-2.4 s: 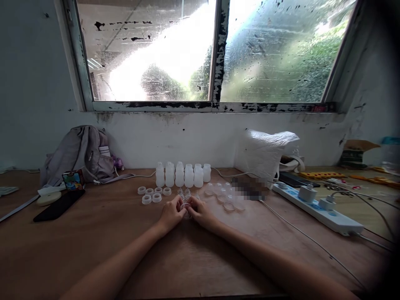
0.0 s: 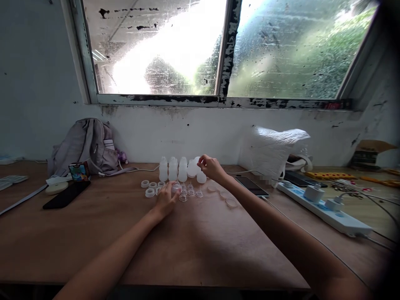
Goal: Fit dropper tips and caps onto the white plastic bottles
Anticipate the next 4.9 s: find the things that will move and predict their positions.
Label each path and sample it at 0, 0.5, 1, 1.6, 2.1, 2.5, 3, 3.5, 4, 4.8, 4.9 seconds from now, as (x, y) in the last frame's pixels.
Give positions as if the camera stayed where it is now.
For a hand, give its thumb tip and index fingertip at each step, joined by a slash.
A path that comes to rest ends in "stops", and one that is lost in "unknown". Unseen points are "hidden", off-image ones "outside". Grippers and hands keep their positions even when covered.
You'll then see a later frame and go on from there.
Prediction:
white plastic bottle: (193, 168) (197, 204) (188, 208) (184, 209) (201, 185) (205, 185) (205, 186) (204, 188) (199, 185) (202, 188) (203, 189)
white collar with clear tip: (176, 190) (175, 186) (184, 191) (178, 187) (180, 192) (186, 194) (191, 200) (196, 206) stops
left hand: (179, 189)/(177, 184) (176, 186)/(177, 182) (184, 189)/(184, 188) (177, 185)/(179, 187) (180, 186)/(180, 186) (185, 191)/(187, 191) (192, 198)/(194, 196) (202, 209)/(198, 200) (201, 206)/(198, 199) (203, 209)/(197, 204) (203, 209)/(198, 204)
right hand: (198, 165)/(199, 165) (202, 192)/(197, 184) (190, 208)/(185, 202) (188, 219)/(182, 199) (197, 195)/(195, 189) (199, 193)/(197, 187) (201, 194)/(198, 186) (199, 192)/(197, 189) (203, 191)/(199, 182) (200, 192)/(199, 187) (201, 192)/(199, 186)

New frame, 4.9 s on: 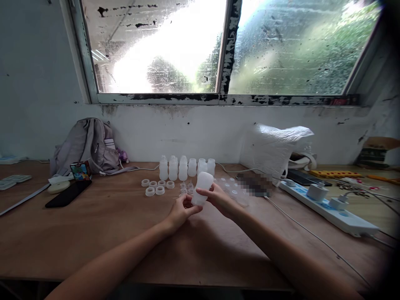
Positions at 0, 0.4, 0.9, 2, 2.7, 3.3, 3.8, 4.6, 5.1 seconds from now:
white plastic bottle: (202, 187) (202, 189) (202, 193) (201, 198) (188, 206) (188, 200) (187, 199) (185, 191) (179, 193)
white collar with clear tip: (197, 205) (196, 206) (195, 212) (194, 214) (177, 192) (188, 186) (187, 185) (192, 183) (191, 191)
clear dome cap: hidden hidden hidden hidden hidden hidden (227, 200) (204, 182) (200, 188)
left hand: (202, 208)/(197, 203) (201, 207)/(198, 204) (199, 212)/(203, 217) (200, 222)/(200, 217) (176, 191)/(179, 180) (195, 203)/(190, 189) (194, 206)/(190, 192) (190, 197)/(187, 187) (184, 196)/(183, 187)
right hand: (200, 191)/(198, 185) (202, 189)/(199, 186) (203, 194)/(193, 190) (192, 203)/(193, 198) (191, 210)/(185, 202) (197, 202)/(195, 199) (224, 195)/(230, 193) (212, 181)/(209, 175) (208, 186)/(204, 181)

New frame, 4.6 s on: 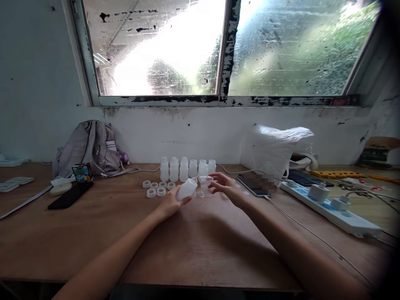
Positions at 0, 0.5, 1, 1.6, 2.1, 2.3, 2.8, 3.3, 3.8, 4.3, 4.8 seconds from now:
white plastic bottle: (186, 192) (180, 194) (177, 195) (174, 194) (176, 195) (181, 194) (192, 167) (192, 171) stops
white collar with clear tip: (193, 183) (192, 191) (189, 196) (187, 196) (188, 196) (192, 192) (195, 156) hidden hidden hidden (193, 161)
clear dome cap: (205, 182) (201, 189) (195, 196) (193, 197) (194, 197) (197, 192) (197, 152) (193, 159) stops
white screw collar ring: (161, 192) (161, 192) (161, 192) (161, 192) (161, 192) (161, 192) (161, 192) (161, 192) (161, 192) (160, 191) (171, 192)
left hand: (191, 198)/(188, 188) (185, 196)/(184, 188) (176, 187)/(177, 187) (166, 179)/(172, 187) (170, 181)/(173, 190) (175, 185)/(176, 190) (173, 182)/(172, 175) (162, 187)/(163, 185) (165, 194)/(163, 187) (164, 194)/(162, 185) (175, 195)/(174, 188)
right hand: (212, 182)/(209, 176) (209, 186)/(204, 182) (200, 198)/(199, 195) (199, 202)/(200, 197) (199, 201)/(199, 196) (202, 192)/(198, 187) (195, 156)/(195, 149) (193, 162)/(192, 157) (194, 162)/(194, 157) (194, 165)/(192, 161) (182, 204)/(182, 202)

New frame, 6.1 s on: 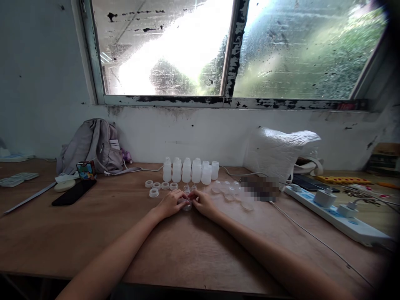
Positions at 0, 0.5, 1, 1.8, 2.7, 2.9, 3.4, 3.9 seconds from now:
left hand: (189, 202)/(189, 199) (184, 189)/(184, 192) (187, 195)/(188, 191) (186, 198)/(188, 192) (188, 199)/(189, 195) (187, 199)/(188, 195) (186, 194)/(189, 193) (187, 194)/(188, 196)

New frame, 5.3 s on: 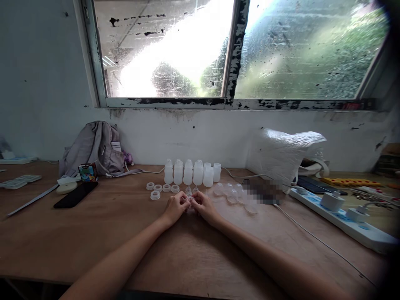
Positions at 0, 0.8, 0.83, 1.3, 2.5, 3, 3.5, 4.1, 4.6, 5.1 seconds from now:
white plastic bottle: (208, 176) (208, 176) (208, 176) (208, 176) (208, 176) (208, 176) (208, 176) (208, 176) (205, 188) (194, 199)
white screw collar ring: (190, 201) (190, 201) (190, 201) (190, 201) (189, 200) (188, 200) (189, 200) (174, 192) (179, 192) (182, 190)
clear silicone tip: (190, 200) (190, 200) (190, 200) (190, 200) (189, 199) (188, 200) (189, 199) (175, 190) (179, 190) (182, 189)
left hand: (190, 200)/(189, 202) (189, 201)/(187, 202) (189, 201)/(187, 202) (189, 202)/(188, 202) (188, 200)/(189, 199) (184, 200)/(188, 195) (190, 198)/(190, 195) (178, 193)/(178, 188) (181, 191)/(181, 186) (182, 188)/(182, 186)
right hand: (191, 199)/(191, 200) (191, 200)/(190, 200) (190, 200)/(190, 199) (190, 200)/(190, 201) (192, 200)/(191, 199) (193, 195)/(191, 194) (194, 195)/(194, 200) (209, 173)/(211, 169) (207, 178)/(213, 169) (190, 208)/(191, 192)

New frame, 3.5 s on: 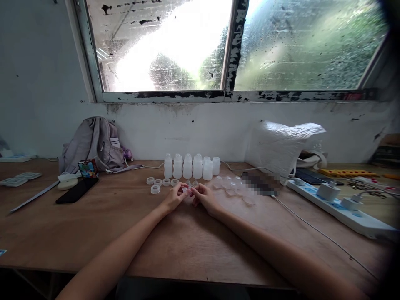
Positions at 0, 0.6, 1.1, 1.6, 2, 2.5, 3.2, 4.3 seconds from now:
white plastic bottle: (208, 170) (207, 169) (204, 181) (193, 191) (191, 193) (190, 199) stops
white screw collar ring: (188, 193) (174, 186) (179, 185) (182, 184) (183, 181) (189, 185) (192, 187) (193, 187)
clear silicone tip: (188, 192) (174, 184) (179, 184) (182, 182) (183, 179) (189, 181) (193, 184) (193, 184)
left hand: (190, 191)/(190, 188) (178, 186)/(178, 182) (180, 185)/(180, 180) (181, 181)/(181, 179) (182, 179)/(184, 178) (192, 187)/(190, 178) (196, 190)/(195, 181) (191, 190)/(192, 182)
right hand: (193, 187)/(194, 193) (208, 166)/(210, 162) (206, 171)/(212, 162) (190, 200)/(190, 185) (189, 204)/(188, 191) (187, 208)/(185, 195) (188, 208)/(184, 194) (190, 209)/(187, 199)

